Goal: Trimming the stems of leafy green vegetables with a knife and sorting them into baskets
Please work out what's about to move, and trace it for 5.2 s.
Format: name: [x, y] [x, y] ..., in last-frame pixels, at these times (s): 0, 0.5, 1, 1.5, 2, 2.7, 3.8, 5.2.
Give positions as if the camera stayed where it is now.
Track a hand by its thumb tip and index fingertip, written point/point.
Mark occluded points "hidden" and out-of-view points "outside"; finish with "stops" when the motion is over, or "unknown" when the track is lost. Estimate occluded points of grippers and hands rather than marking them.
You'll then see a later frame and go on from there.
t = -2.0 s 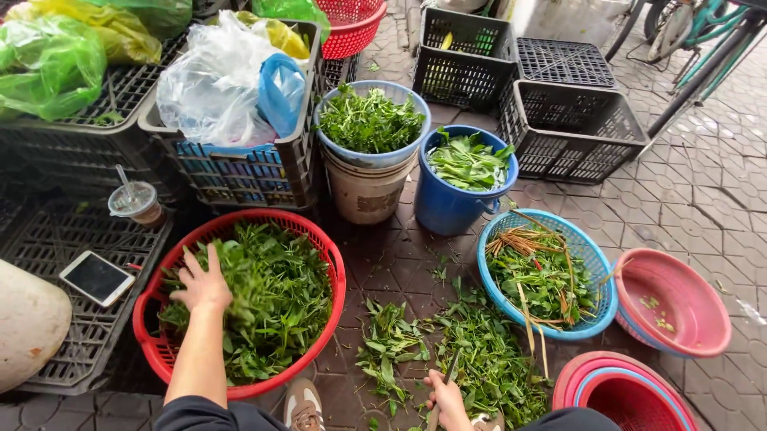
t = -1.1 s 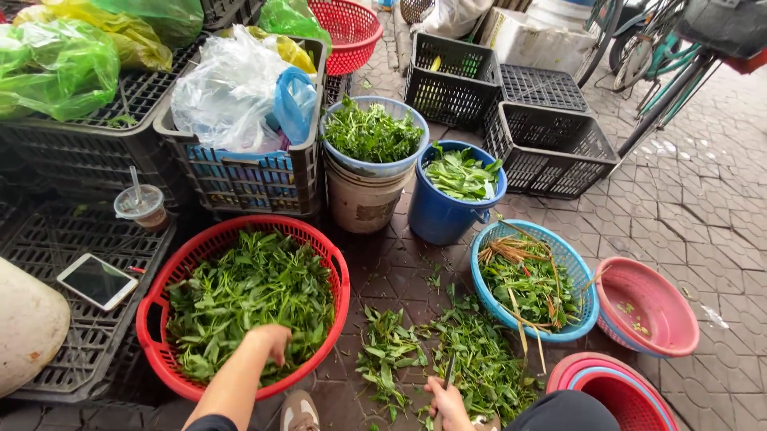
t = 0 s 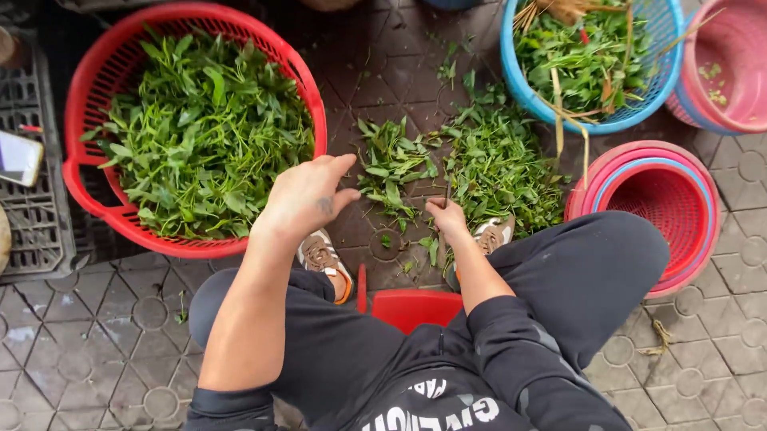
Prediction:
knife: [445, 224] [432, 217] [469, 208] [454, 199] [455, 186] hidden hidden [476, 196]
leafy green sprig: hidden [396, 198] [418, 208] [408, 200] [417, 189] [410, 179] hidden hidden
small bunch of leafy greens: hidden hidden hidden hidden hidden hidden [430, 212] [448, 133]
left hand: [351, 196]/[352, 161] [358, 195]/[354, 171] [433, 194]/[430, 192] [416, 198]/[412, 185] [409, 179]/[395, 184] [404, 183]/[395, 186] [375, 199]/[371, 174] [404, 164]/[395, 146]
right hand: [426, 206]/[429, 203] [412, 205]/[415, 202] [442, 189]/[445, 184] [428, 176]/[430, 178] [457, 172]/[427, 171] [419, 183]/[412, 167] [447, 192]/[443, 194] [476, 155]/[476, 150]

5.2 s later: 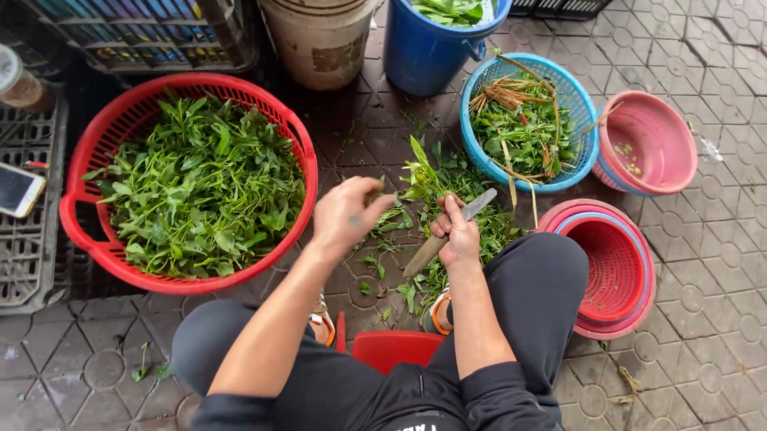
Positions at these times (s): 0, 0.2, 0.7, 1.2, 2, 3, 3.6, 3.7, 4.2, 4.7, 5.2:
knife: [449, 232] [453, 237] [480, 236] [455, 225] [486, 221] [414, 242] [423, 254] [425, 253] [422, 244] [399, 216] [426, 233]
small bunch of leafy greens: [424, 180] [422, 193] [447, 192] [417, 212] [427, 216] hidden hidden hidden hidden hidden hidden
short green stem: hidden hidden hidden hidden hidden hidden [334, 197] [279, 168] hidden hidden hidden
left hand: [390, 196]/[382, 183] [413, 190]/[405, 178] [375, 243]/[372, 231] [411, 216]/[409, 216] [389, 205]/[386, 196] [363, 212]/[358, 203] [305, 200]/[313, 196] [278, 181]/[268, 166] [316, 227]/[315, 190] [330, 233]/[330, 198] [387, 233]/[374, 209]
right hand: [448, 198]/[448, 194] [449, 202]/[448, 199] [472, 204]/[471, 202] [433, 215]/[435, 198] [467, 202]/[467, 195] [389, 239]/[392, 238] [406, 227]/[403, 225] [418, 223]/[409, 223] [411, 224]/[413, 222] [392, 219]/[396, 215] [400, 219]/[398, 216]

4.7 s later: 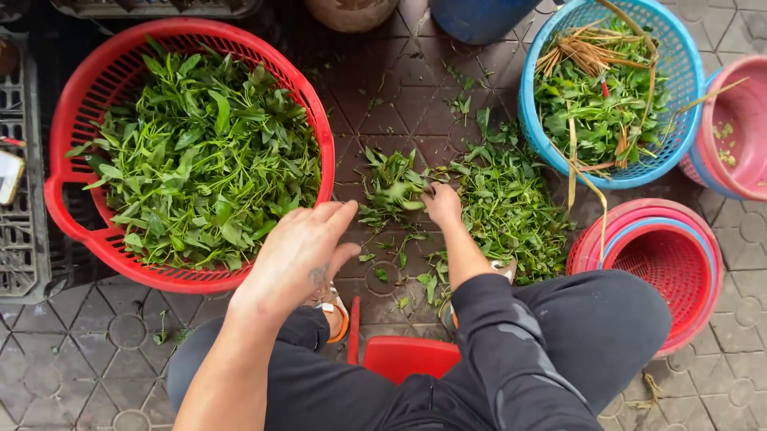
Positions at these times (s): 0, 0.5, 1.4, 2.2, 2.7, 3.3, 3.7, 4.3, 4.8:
knife: [433, 195] [468, 247] [465, 260] [460, 250] [458, 244] [462, 259] [461, 280] hidden hidden
leafy green sprig: [410, 192] [424, 232] [407, 251] hidden hidden hidden hidden hidden hidden
leafy green sprig: hidden hidden hidden [394, 193] [409, 207] [397, 232] [431, 228] [397, 261] hidden
left hand: [353, 254]/[355, 208] [420, 243]/[407, 209] [392, 259]/[388, 255] [326, 254]/[317, 206] [359, 235]/[353, 191] [355, 217]/[357, 195] [418, 220]/[407, 219] [399, 248]/[389, 251] [275, 232]/[243, 188]
right hand: [424, 199]/[429, 193] [438, 229]/[435, 223] [509, 212]/[492, 211] [405, 208]/[411, 207] [437, 214]/[438, 216] [437, 228]/[438, 238] [468, 230]/[445, 236] [434, 208]/[425, 209] [421, 210]/[420, 203]

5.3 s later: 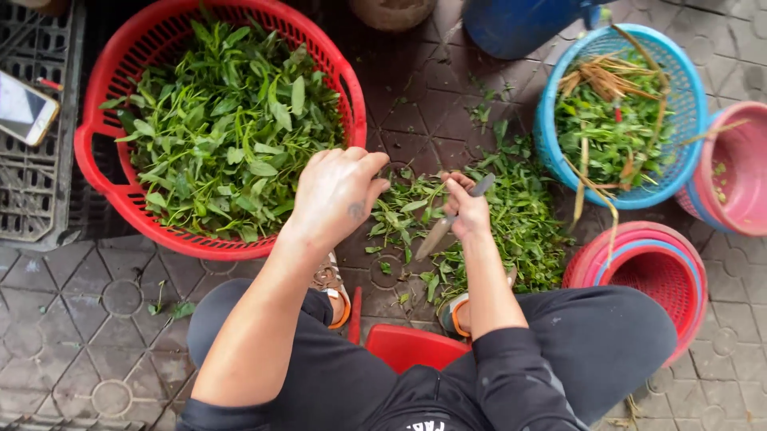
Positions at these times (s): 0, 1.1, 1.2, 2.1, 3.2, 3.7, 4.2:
knife: [454, 218] [440, 259] [447, 247] [467, 267] [458, 256] [425, 263] hidden
leafy green sprig: [429, 194] [436, 223] hidden hidden hidden hidden hidden
left hand: [386, 188]/[382, 167] [408, 233]/[403, 228] [376, 213]/[367, 201] [439, 220]/[430, 208] [414, 243]/[414, 246] [383, 251]/[362, 231] [219, 264]/[214, 218]
right hand: [447, 182]/[450, 175] [482, 199]/[460, 196] [483, 195]/[467, 198] [473, 234]/[473, 234] [490, 207]/[474, 211] [447, 218]/[424, 218] [419, 232]/[393, 231]

